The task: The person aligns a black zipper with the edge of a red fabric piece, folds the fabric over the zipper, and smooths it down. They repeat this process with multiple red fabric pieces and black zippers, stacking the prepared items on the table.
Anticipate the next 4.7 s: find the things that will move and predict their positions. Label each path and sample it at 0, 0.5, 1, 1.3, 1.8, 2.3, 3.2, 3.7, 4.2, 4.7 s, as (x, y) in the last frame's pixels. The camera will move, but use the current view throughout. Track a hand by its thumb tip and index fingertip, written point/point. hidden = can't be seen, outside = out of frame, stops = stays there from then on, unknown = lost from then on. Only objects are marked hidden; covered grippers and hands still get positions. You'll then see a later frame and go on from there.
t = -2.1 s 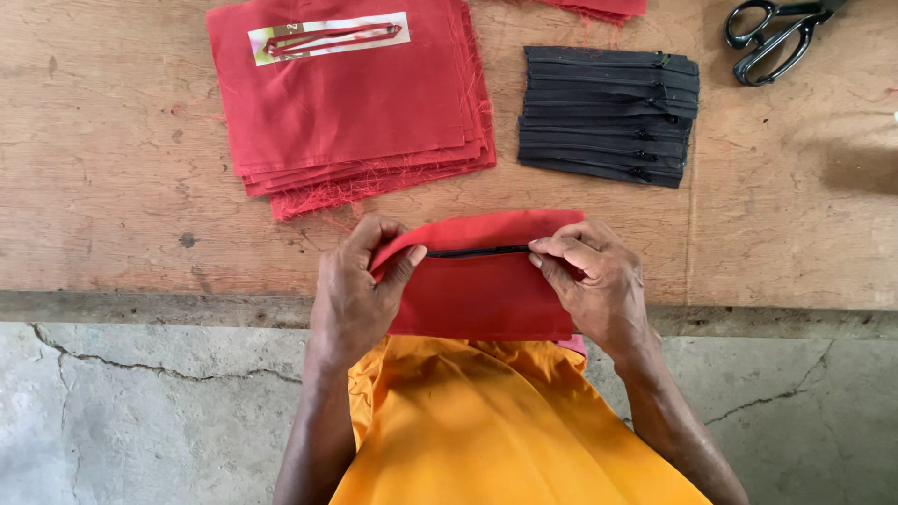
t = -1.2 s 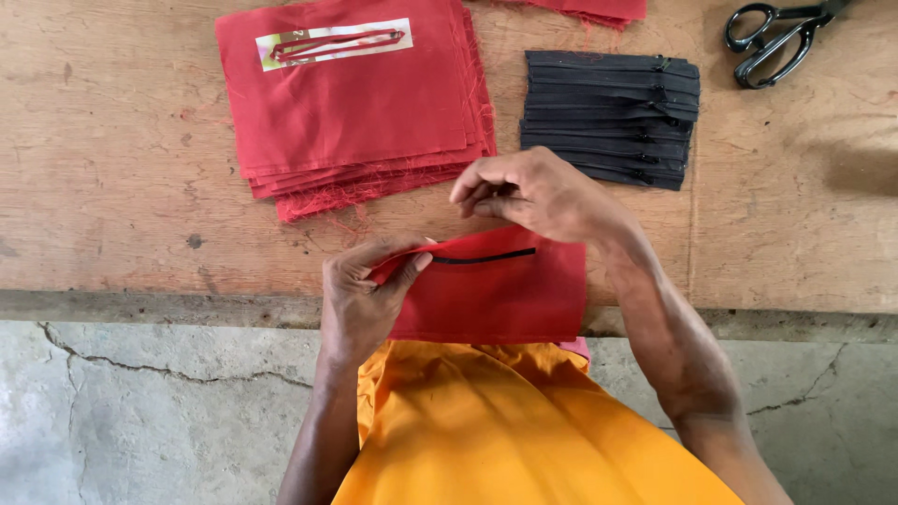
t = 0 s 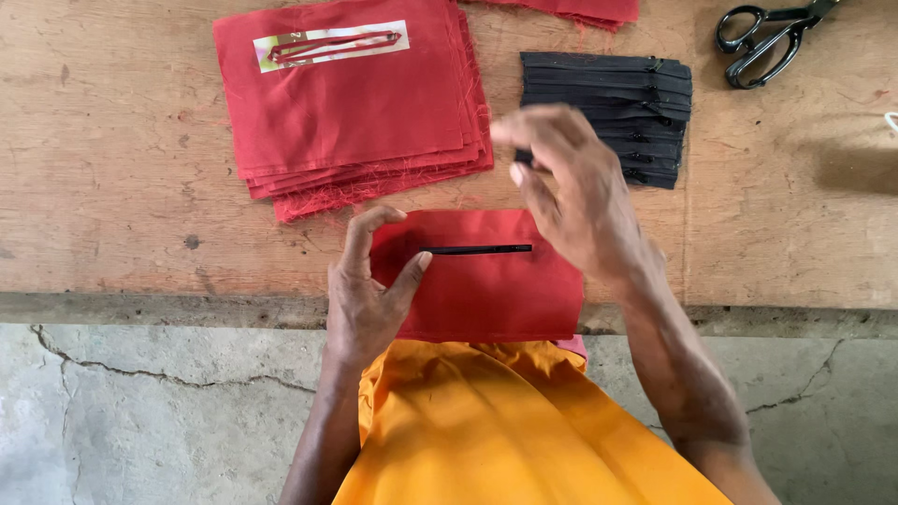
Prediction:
black zipper: (478, 250) (484, 251) (478, 251) (477, 250) (474, 250) (473, 250) (471, 251) (465, 251) (449, 254) (448, 253)
left hand: (423, 255)/(398, 215) (435, 260)/(437, 239) (431, 255)/(431, 229) (431, 255)/(432, 230) (432, 255)/(431, 230) (432, 256)/(431, 231) (424, 258)/(427, 234) (424, 258)/(426, 237) (422, 259)/(425, 236) (404, 260)/(407, 241)
right hand: (508, 161)/(495, 137) (536, 247)/(534, 239) (523, 261)/(520, 248) (504, 264)/(501, 250) (500, 263)/(495, 247) (492, 258)/(487, 244) (493, 254)/(487, 242) (482, 257)/(477, 245) (463, 258)/(458, 248) (465, 260)/(456, 247)

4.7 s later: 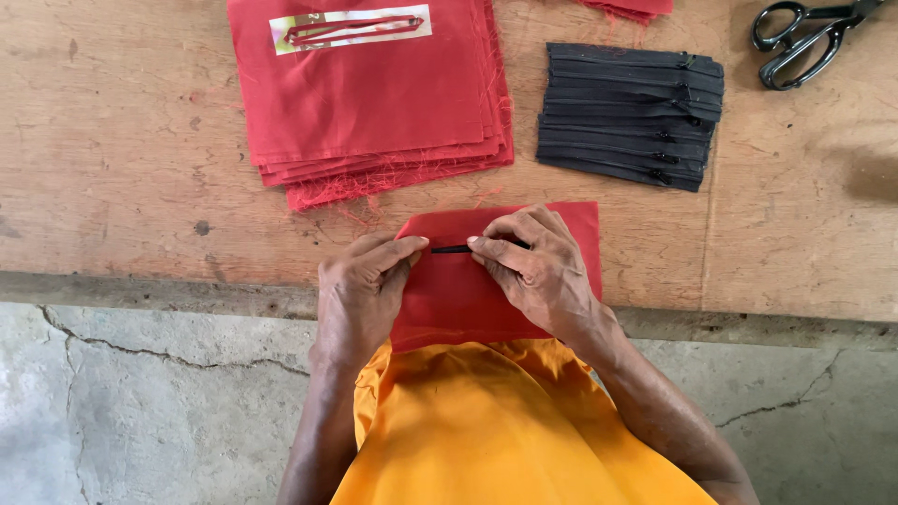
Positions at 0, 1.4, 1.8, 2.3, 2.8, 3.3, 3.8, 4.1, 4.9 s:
red fabric panel with slot: (477, 278) (479, 276) (479, 276) (481, 273) (481, 277) (487, 273) (491, 269) (492, 262) (511, 270)
black zipper: (460, 248) (459, 249) (460, 248) (460, 245) (471, 243) (482, 242) (488, 241) (491, 234) (522, 243)
left hand: (415, 254)/(419, 234) (417, 256)/(421, 236) (419, 258)/(425, 236) (426, 259)/(439, 238) (459, 261)/(466, 243) (431, 260)/(432, 242) (395, 259)/(393, 247) (407, 246)/(402, 229) (496, 255)/(485, 208)
right hand: (477, 256)/(469, 243) (474, 255)/(470, 242) (475, 254)/(471, 241) (478, 254)/(470, 239) (485, 259)/(476, 241) (528, 247)/(526, 227) (557, 246)/(558, 226) (587, 241)/(588, 222) (553, 243)/(551, 216)

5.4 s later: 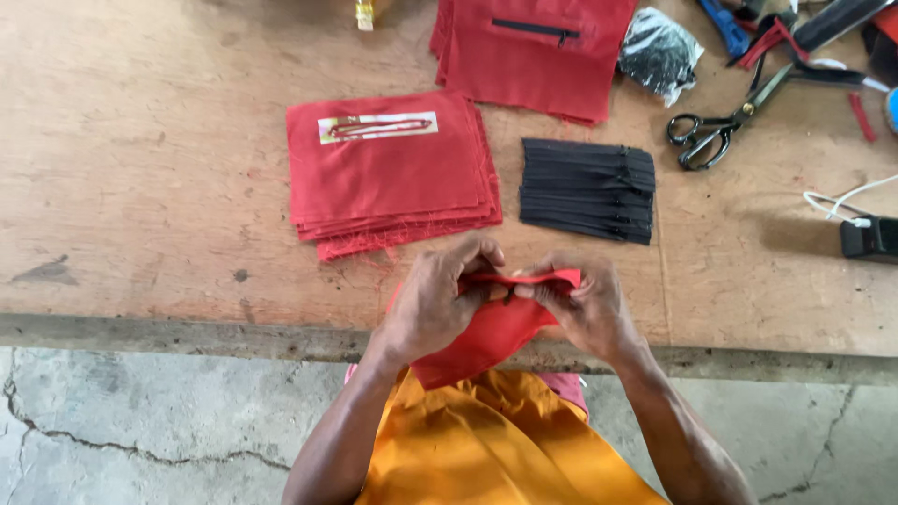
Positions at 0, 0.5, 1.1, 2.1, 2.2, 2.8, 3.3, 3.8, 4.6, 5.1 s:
red fabric panel with slot: (491, 320) (510, 340) (573, 329) (565, 282) (565, 265) (564, 247) (562, 78) (555, 26) (544, 47) (544, 47)
black zipper: hidden hidden (562, 311) (573, 245) (572, 231) (569, 211) (575, 46) (567, 8) (554, 24) (554, 24)
left hand: (486, 288)/(497, 260) (522, 311)/(526, 264) (511, 323)/(510, 309) (483, 231)/(482, 220) (478, 221)/(471, 211) (488, 224)/(477, 207) (475, 233)/(459, 202) (476, 223)/(466, 199) (475, 225)/(469, 204) (571, 213)/(575, 190)
right hand: (521, 290)/(521, 280) (525, 313)/(522, 293) (619, 298)/(616, 285) (633, 249)/(631, 236) (635, 240)/(633, 226) (623, 223)/(622, 213) (627, 64)/(629, 49) (537, 64)/(548, 26) (625, 156)/(619, 145) (617, 177)/(625, 149)

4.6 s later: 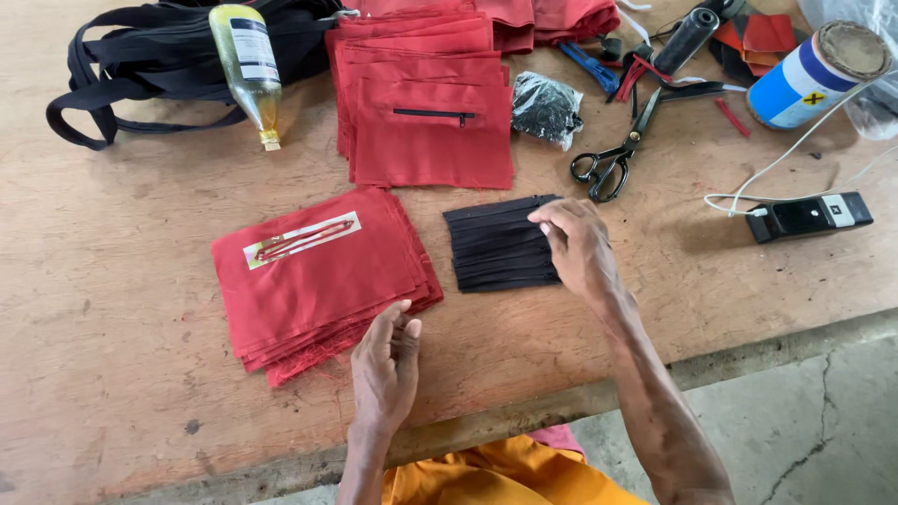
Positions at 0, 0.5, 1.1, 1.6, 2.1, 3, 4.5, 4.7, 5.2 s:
black zipper: hidden (516, 233) (519, 233) (539, 211) (526, 252) (482, 368) (471, 365) (473, 366) (462, 369)
left hand: (416, 321)/(406, 301) (506, 283)/(504, 260) (516, 262)/(525, 241) (522, 263)/(513, 243) (514, 268)/(503, 252) (476, 376)/(481, 363) (479, 368)/(477, 357) (473, 372)/(470, 357) (447, 381)/(446, 367)
right hand: (540, 218)/(531, 210) (541, 234)/(540, 208) (537, 230)/(545, 231) (571, 210)/(571, 200) (540, 252)/(533, 237) (510, 361)/(505, 345) (501, 350)/(511, 339) (505, 349)/(515, 340) (510, 353)/(518, 344)

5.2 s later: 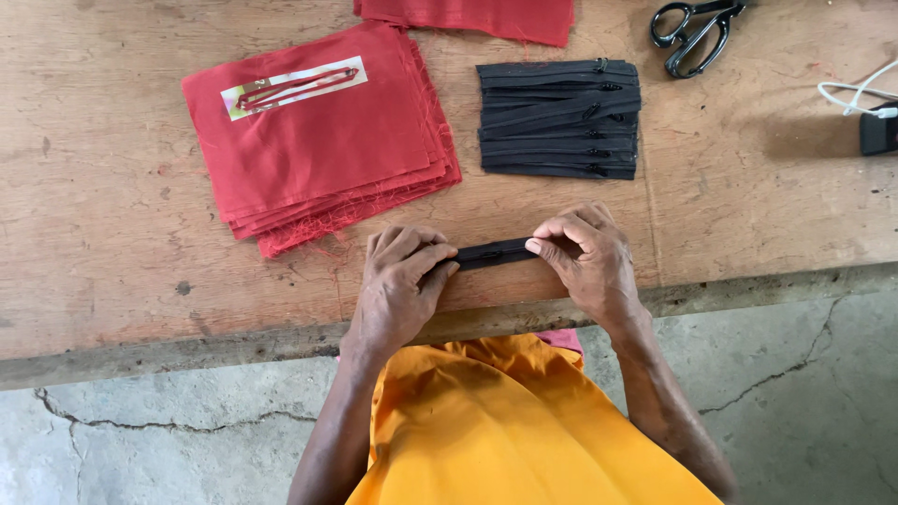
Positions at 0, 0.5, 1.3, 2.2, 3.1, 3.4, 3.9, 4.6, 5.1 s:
red fabric panel with slot: (309, 122) (309, 122) (309, 122) (309, 122) (305, 129) (305, 122) (304, 119) (331, 108) (397, 125)
left hand: (453, 266)/(454, 251) (485, 263)/(487, 246) (481, 265)/(479, 236) (401, 154)/(381, 132) (417, 176)/(376, 119) (395, 155)/(383, 131) (373, 133)/(357, 103) (210, 124)/(210, 100) (269, 139)/(260, 101)
right hand: (528, 246)/(538, 237) (526, 246)/(537, 237) (544, 229)/(542, 224) (442, 142)/(436, 125) (389, 118)/(421, 49) (379, 109)/(407, 36) (401, 113)/(393, 56) (344, 178)/(334, 117) (471, 133)/(469, 92)

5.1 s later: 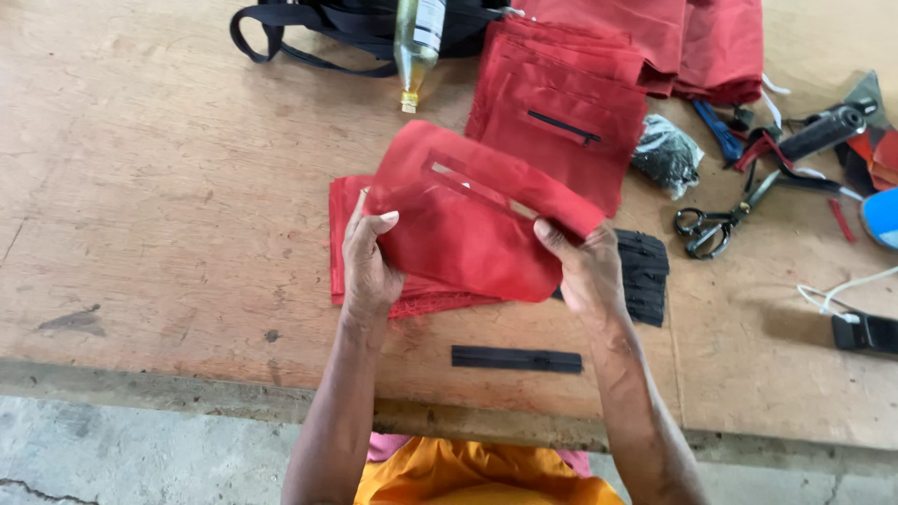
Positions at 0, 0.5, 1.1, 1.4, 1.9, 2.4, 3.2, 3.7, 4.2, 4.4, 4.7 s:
red fabric panel with slot: (477, 217) (523, 270) (547, 320) (526, 387) (510, 377) (507, 385) (506, 387) (505, 387) (503, 383) stops
left hand: (388, 211)/(386, 186) (463, 248)/(475, 223) (476, 310)/(476, 294) (463, 342)/(457, 311) (443, 352)/(440, 348) (429, 359)/(435, 353) (436, 360)/(434, 351) (440, 360)/(434, 351) (442, 352)/(416, 324) stops
right hand: (536, 230)/(535, 204) (591, 257)/(593, 243) (647, 315)/(656, 299) (604, 354)/(605, 340) (574, 352)/(579, 342) (574, 357)/(577, 346) (570, 362)/(574, 349) (568, 361)/(574, 351) (567, 355)/(572, 347) (566, 351)/(573, 342) (564, 348)/(573, 339)

